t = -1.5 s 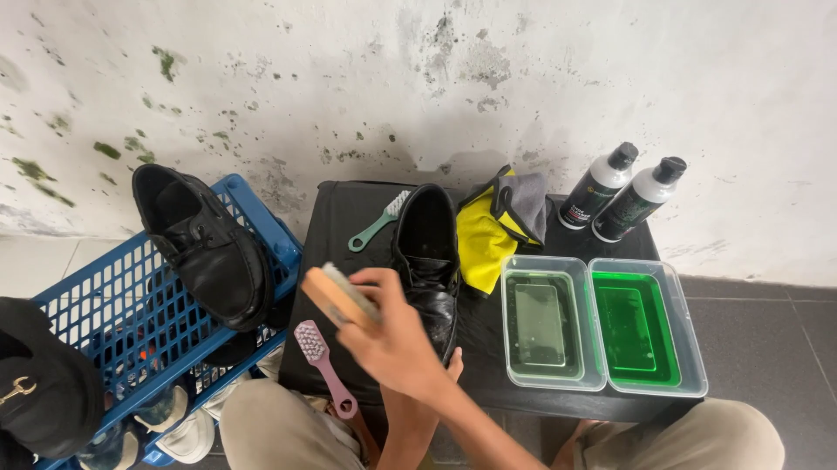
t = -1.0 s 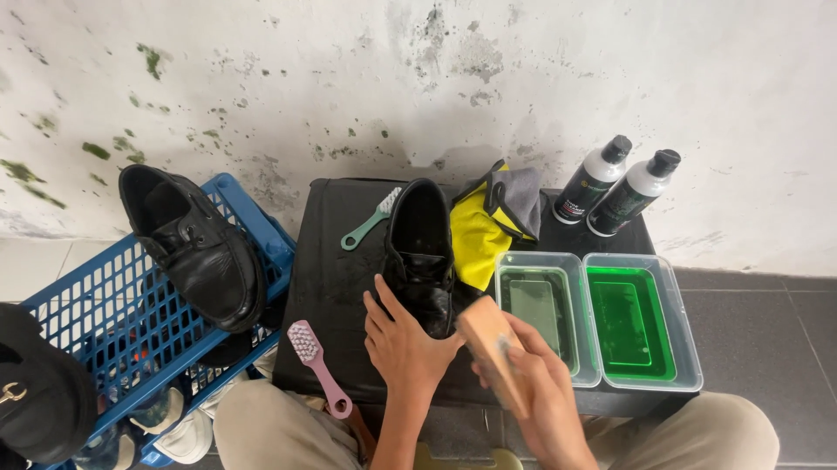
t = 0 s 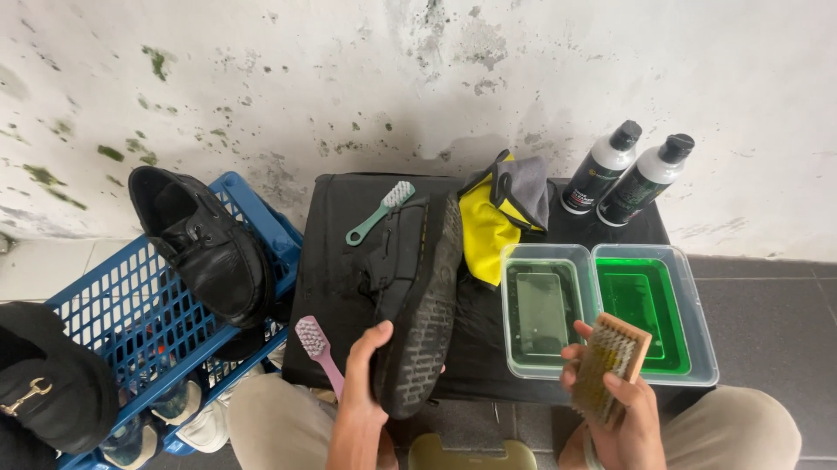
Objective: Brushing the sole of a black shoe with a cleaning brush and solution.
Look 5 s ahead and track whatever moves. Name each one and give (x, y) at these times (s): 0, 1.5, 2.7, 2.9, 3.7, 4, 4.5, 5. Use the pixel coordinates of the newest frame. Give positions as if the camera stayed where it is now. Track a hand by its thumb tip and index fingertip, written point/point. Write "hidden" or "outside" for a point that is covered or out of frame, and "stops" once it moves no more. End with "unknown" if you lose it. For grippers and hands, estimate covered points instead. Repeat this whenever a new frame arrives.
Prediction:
black leather lace-up shoe: (416, 300) (420, 279) (420, 281) (419, 281) (422, 280) (423, 277) (423, 274) (420, 269)
wooden block scrub brush: (609, 367) (581, 361) (641, 308) (639, 309) (653, 313) (646, 308) (599, 296) (479, 285)
left hand: (389, 323)/(421, 325) (400, 349)/(399, 323) (396, 353)/(400, 332) (395, 354)/(396, 338) (396, 350)/(396, 328) (401, 347)/(405, 332) (402, 343)/(403, 332) (401, 332)/(397, 304)
right hand: (607, 375)/(582, 328) (558, 372)/(577, 318) (626, 320)/(658, 289) (626, 323)/(658, 291) (643, 334)/(667, 296) (632, 326)/(658, 291) (589, 315)/(614, 265) (480, 311)/(484, 256)

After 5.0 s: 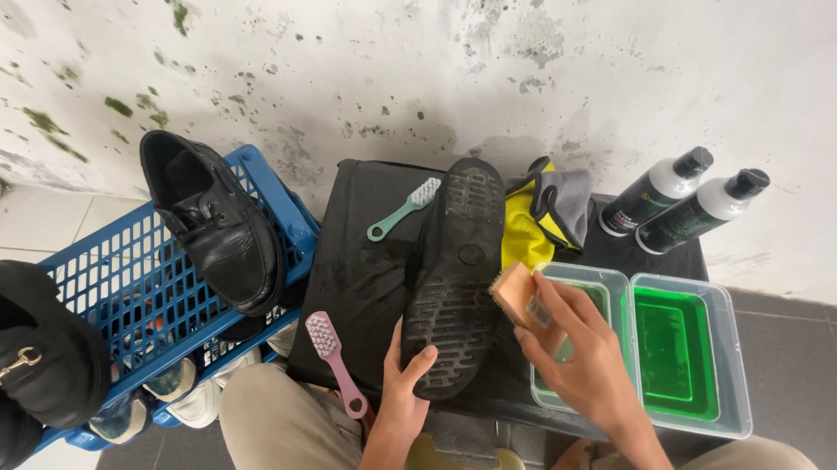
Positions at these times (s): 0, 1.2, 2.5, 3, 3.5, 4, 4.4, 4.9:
wooden block scrub brush: (528, 307) (475, 296) (466, 225) (470, 167) (476, 193) (482, 164) (487, 219) (477, 232)
left hand: (433, 344)/(426, 310) (432, 345)/(436, 329) stops
right hand: (525, 334)/(538, 277) (489, 313)/(472, 278) (466, 244)/(458, 214) (468, 186)/(467, 157) (474, 221)/(472, 186) (479, 185)/(480, 155) (481, 242)/(485, 207) (473, 261)/(468, 230)

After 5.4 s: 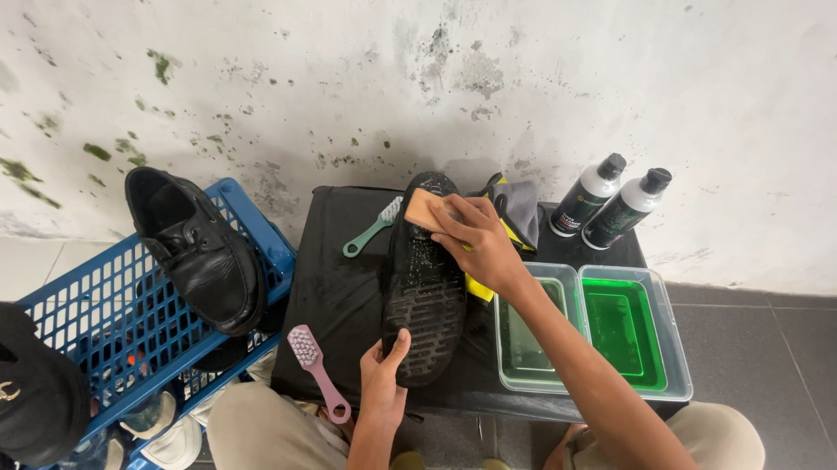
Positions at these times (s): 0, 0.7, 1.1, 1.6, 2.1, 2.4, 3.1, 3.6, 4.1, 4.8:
wooden block scrub brush: (435, 215) (430, 196) (434, 175) (438, 203) (455, 183) (449, 237) (447, 200) (425, 276) (433, 246) (441, 264)
left hand: (405, 328)/(415, 329) (417, 323)/(421, 326) (420, 325)/(420, 327) (418, 325)/(420, 324) (418, 326)/(420, 327) (419, 325)/(421, 325) (419, 326)/(419, 325) (426, 320)/(413, 321) (417, 325)/(419, 323) (415, 327)/(417, 328)
right hand: (436, 234)/(429, 204) (430, 215)/(426, 183) (434, 197)/(430, 168) (440, 228)/(439, 194) (447, 197)/(454, 179) (447, 259)/(453, 230) (446, 225)/(443, 201) (435, 294)/(424, 271) (440, 268)/(425, 238) (448, 287)/(439, 254)

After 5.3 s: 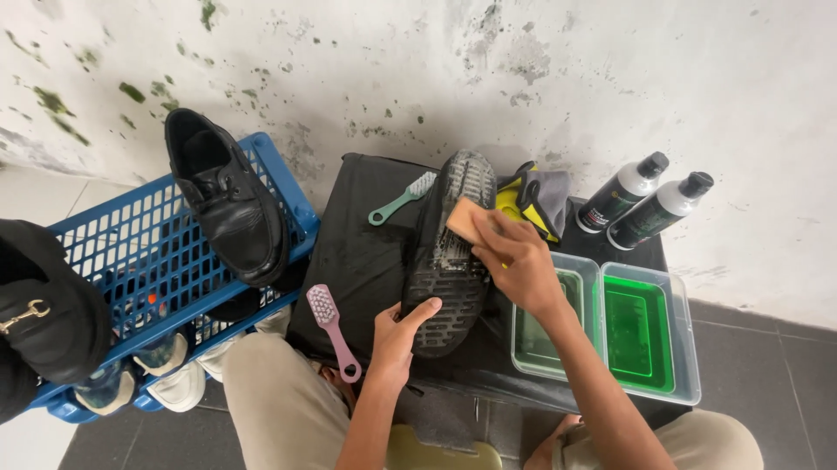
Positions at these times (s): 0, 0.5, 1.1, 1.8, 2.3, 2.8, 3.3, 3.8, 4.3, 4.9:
wooden block scrub brush: (476, 225) (461, 287) (449, 266) (460, 236) (442, 307) (454, 240) (442, 320) (461, 274) (457, 299) (444, 322)
left hand: (461, 294)/(425, 291) (448, 317)/(428, 296) (444, 336)/(426, 299) (445, 333)/(425, 295) (447, 337)/(428, 299) (446, 333)/(425, 295) (444, 329)/(433, 300) (448, 349)/(416, 293) stops
right hand: (477, 248)/(473, 222) (458, 313)/(458, 278) (449, 291)/(447, 260) (465, 261)/(454, 238) (451, 323)/(432, 306) (456, 263)/(450, 239) (449, 343)/(441, 310) (465, 294)/(455, 272) (468, 314)/(449, 301) (454, 340)/(434, 329)

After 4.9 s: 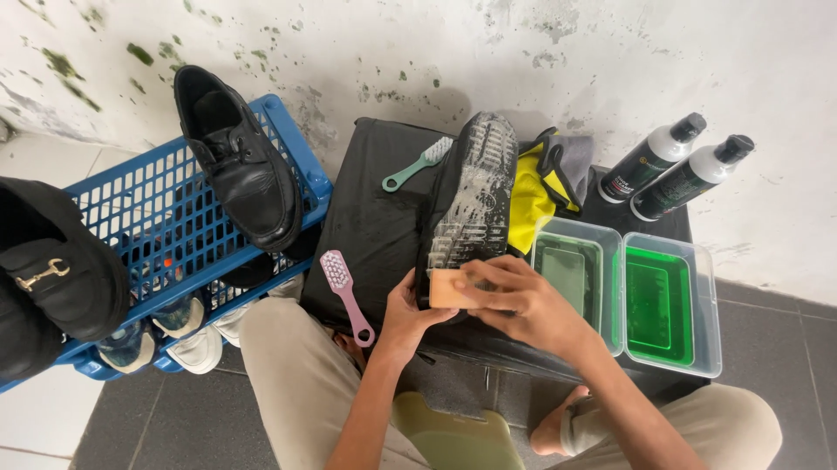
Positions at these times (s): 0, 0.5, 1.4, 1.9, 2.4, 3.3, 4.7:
wooden block scrub brush: (463, 289) (463, 247) (474, 244) (491, 261) (499, 239) (513, 227) (499, 174)
left hand: (461, 315)/(438, 266) (463, 312)/(440, 267) (467, 302)/(437, 262) (463, 296)/(435, 261) (443, 285)/(424, 268) (432, 277)/(416, 272) (446, 280)/(428, 265)
right hand: (472, 307)/(453, 295) (469, 265)/(458, 244) (476, 271)/(470, 244) (490, 284)/(488, 268) (498, 260)/(500, 233) (516, 251)/(513, 222) (501, 202)/(494, 176)

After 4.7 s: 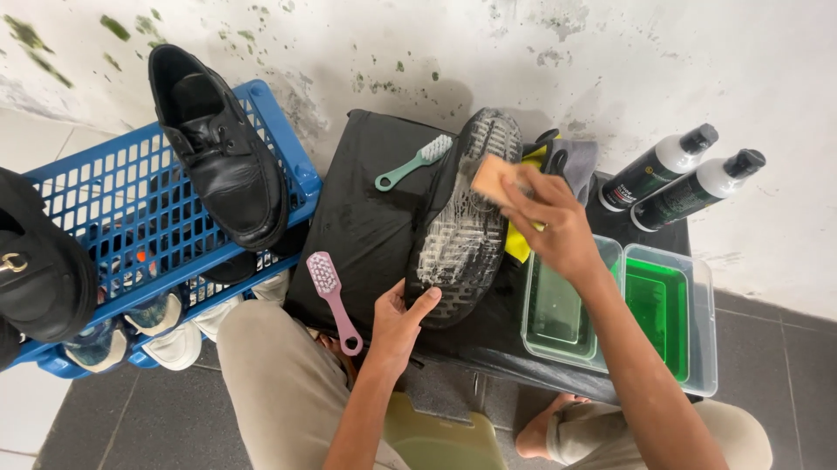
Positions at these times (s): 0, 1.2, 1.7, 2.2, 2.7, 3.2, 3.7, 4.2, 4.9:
wooden block scrub brush: (504, 184) (503, 182) (506, 136) (492, 140) (496, 114) (485, 180) (485, 210) (492, 123) (520, 138)
left hand: (441, 293)/(422, 274) (450, 288)/(430, 271) (456, 293)/(430, 272) (456, 294)/(430, 269) (449, 294)/(422, 274) (453, 278)/(429, 273) stops
right hand: (504, 214)/(498, 187) (492, 206)/(509, 174) (504, 164)/(510, 125) (484, 163)/(483, 131) (490, 133)/(491, 102) (484, 199)/(474, 174) (484, 225)/(472, 205) (486, 146)/(486, 114) (504, 143)/(526, 126)

